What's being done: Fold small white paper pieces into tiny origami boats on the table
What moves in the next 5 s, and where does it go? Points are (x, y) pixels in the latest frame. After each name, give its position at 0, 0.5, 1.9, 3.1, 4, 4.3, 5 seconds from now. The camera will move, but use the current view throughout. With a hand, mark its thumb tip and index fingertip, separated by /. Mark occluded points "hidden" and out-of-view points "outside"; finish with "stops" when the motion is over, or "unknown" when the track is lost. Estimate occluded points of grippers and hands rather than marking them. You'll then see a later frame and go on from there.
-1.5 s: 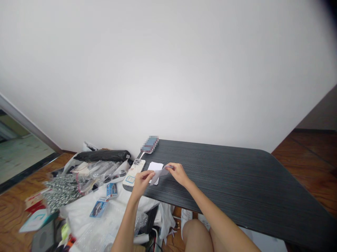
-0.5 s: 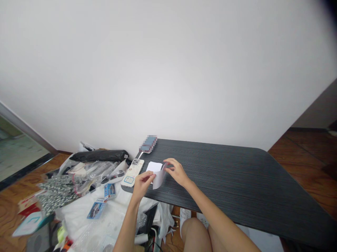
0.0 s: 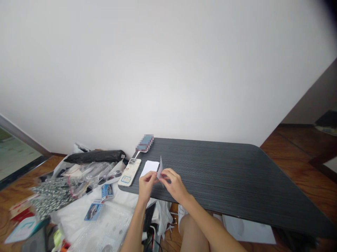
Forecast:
small white paper sheet: (160, 169) (162, 171) (160, 166) (197, 157) (200, 161) stops
left hand: (156, 174)/(159, 176) (160, 176)/(161, 179) (154, 167)/(155, 166) (191, 151)/(194, 150) (200, 159)/(199, 157) (198, 155)/(197, 156) (197, 154)/(196, 157)
right hand: (161, 179)/(159, 177) (164, 185)/(161, 180) (174, 164)/(167, 171) (204, 155)/(201, 155) (202, 156)/(200, 152) (203, 154)/(202, 151) (204, 154)/(203, 152)

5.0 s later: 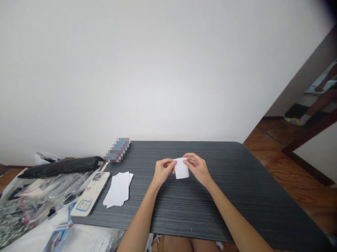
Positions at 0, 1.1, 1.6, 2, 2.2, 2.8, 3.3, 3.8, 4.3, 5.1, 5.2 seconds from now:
small white paper sheet: (181, 168) (185, 170) (185, 171) (185, 176) (186, 176) (184, 167) (186, 164) (186, 164) (182, 164) stops
left hand: (176, 161)/(177, 165) (180, 166)/(181, 166) (180, 165)/(181, 168) (181, 166)/(181, 172) (181, 166)/(181, 171) (180, 162)/(180, 169) (184, 166)/(183, 169) (181, 164)/(181, 166) (178, 162)/(178, 164) (179, 164)/(178, 153) (178, 163)/(177, 154)
right hand: (184, 161)/(184, 158) (183, 162)/(182, 164) (183, 162)/(183, 166) (182, 165)/(181, 167) (182, 164)/(181, 168) (187, 158)/(186, 161) (191, 155)/(190, 158) (191, 156)/(189, 159) (184, 161)/(180, 162) (187, 164)/(181, 162) (186, 167)/(179, 164)

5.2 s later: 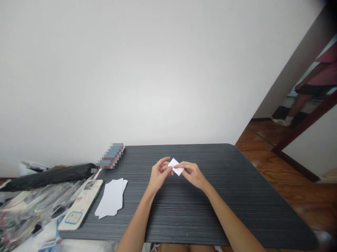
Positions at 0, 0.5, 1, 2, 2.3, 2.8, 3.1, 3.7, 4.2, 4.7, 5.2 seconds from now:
small white paper sheet: (176, 167) (176, 173) (175, 173) (175, 175) (176, 176) (176, 174) (176, 172) (173, 176) (175, 173) (174, 174) (180, 173)
left hand: (173, 168)/(171, 158) (174, 170)/(175, 169) (174, 170)/(175, 171) (174, 171)/(175, 172) (174, 171)/(175, 172) (174, 169)/(174, 171) (173, 168)/(173, 170) (176, 172)/(175, 173) (164, 162)/(168, 170) (171, 167)/(174, 172) (173, 171)/(175, 166)
right hand: (181, 171)/(174, 169) (178, 168)/(176, 167) (178, 170)/(177, 170) (177, 170)/(176, 166) (178, 170)/(177, 170) (176, 171)/(175, 173) (176, 171)/(175, 175) (175, 176)/(179, 182) (180, 173)/(181, 179) (178, 173)/(178, 179) (180, 169)/(182, 175)

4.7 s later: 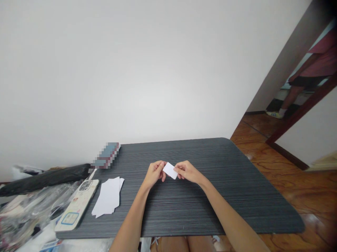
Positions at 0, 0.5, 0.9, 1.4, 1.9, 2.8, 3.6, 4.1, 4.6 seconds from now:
small white paper sheet: (170, 170) (175, 169) (176, 169) (176, 169) (175, 167) stops
left hand: (166, 162)/(170, 168) (169, 167)/(171, 162) (169, 168)/(171, 162) (170, 170)/(172, 163) (169, 167)/(171, 166) (169, 166)/(170, 164) (170, 166)/(171, 163) (169, 165)/(172, 164) (172, 167)/(173, 165)
right hand: (173, 169)/(175, 174) (176, 164)/(177, 170) (176, 164)/(177, 169) (176, 164)/(177, 169) (173, 171)/(172, 165) (174, 162)/(177, 163) stops

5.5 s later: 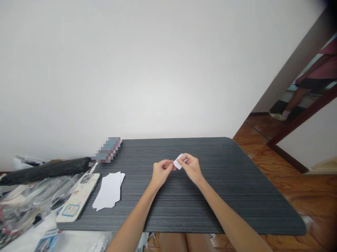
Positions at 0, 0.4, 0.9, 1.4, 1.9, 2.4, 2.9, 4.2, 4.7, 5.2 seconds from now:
small white paper sheet: (179, 162) (179, 162) (179, 162) (179, 161) (178, 163) (177, 165) (178, 165) (177, 168) stops
left hand: (175, 164)/(175, 163) (176, 164)/(175, 164) (175, 163)/(176, 164) (175, 163)/(175, 164) (176, 165)/(175, 156) (173, 166)/(178, 163) (173, 163)/(174, 163) (171, 161)/(173, 162) (171, 161)/(173, 163) (171, 163)/(172, 165)
right hand: (177, 159)/(181, 162) (177, 160)/(181, 163) (176, 161)/(181, 160) (177, 161)/(177, 162) (177, 163)/(175, 156) (178, 160)/(175, 162) (176, 164)/(174, 164) (179, 166)/(171, 163) (178, 166)/(171, 165) (173, 167)/(169, 166)

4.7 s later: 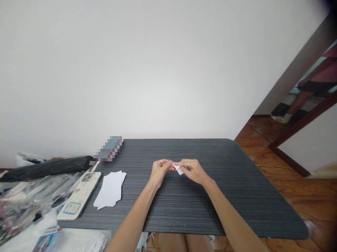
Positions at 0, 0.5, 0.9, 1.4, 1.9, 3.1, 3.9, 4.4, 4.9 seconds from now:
left hand: (173, 162)/(175, 163) (173, 163)/(174, 165) (173, 164)/(174, 166) (174, 164)/(175, 166) (174, 165)/(175, 165) (178, 167)/(178, 161) (177, 165)/(181, 160) (177, 163)/(177, 160) (178, 165)/(175, 164)
right hand: (180, 166)/(173, 165) (175, 168)/(171, 166) (176, 167)/(173, 167) (176, 168)/(175, 168) (177, 166)/(177, 169) (177, 164)/(178, 166) (182, 160)/(180, 159) (179, 162)/(179, 162) (177, 164)/(179, 164)

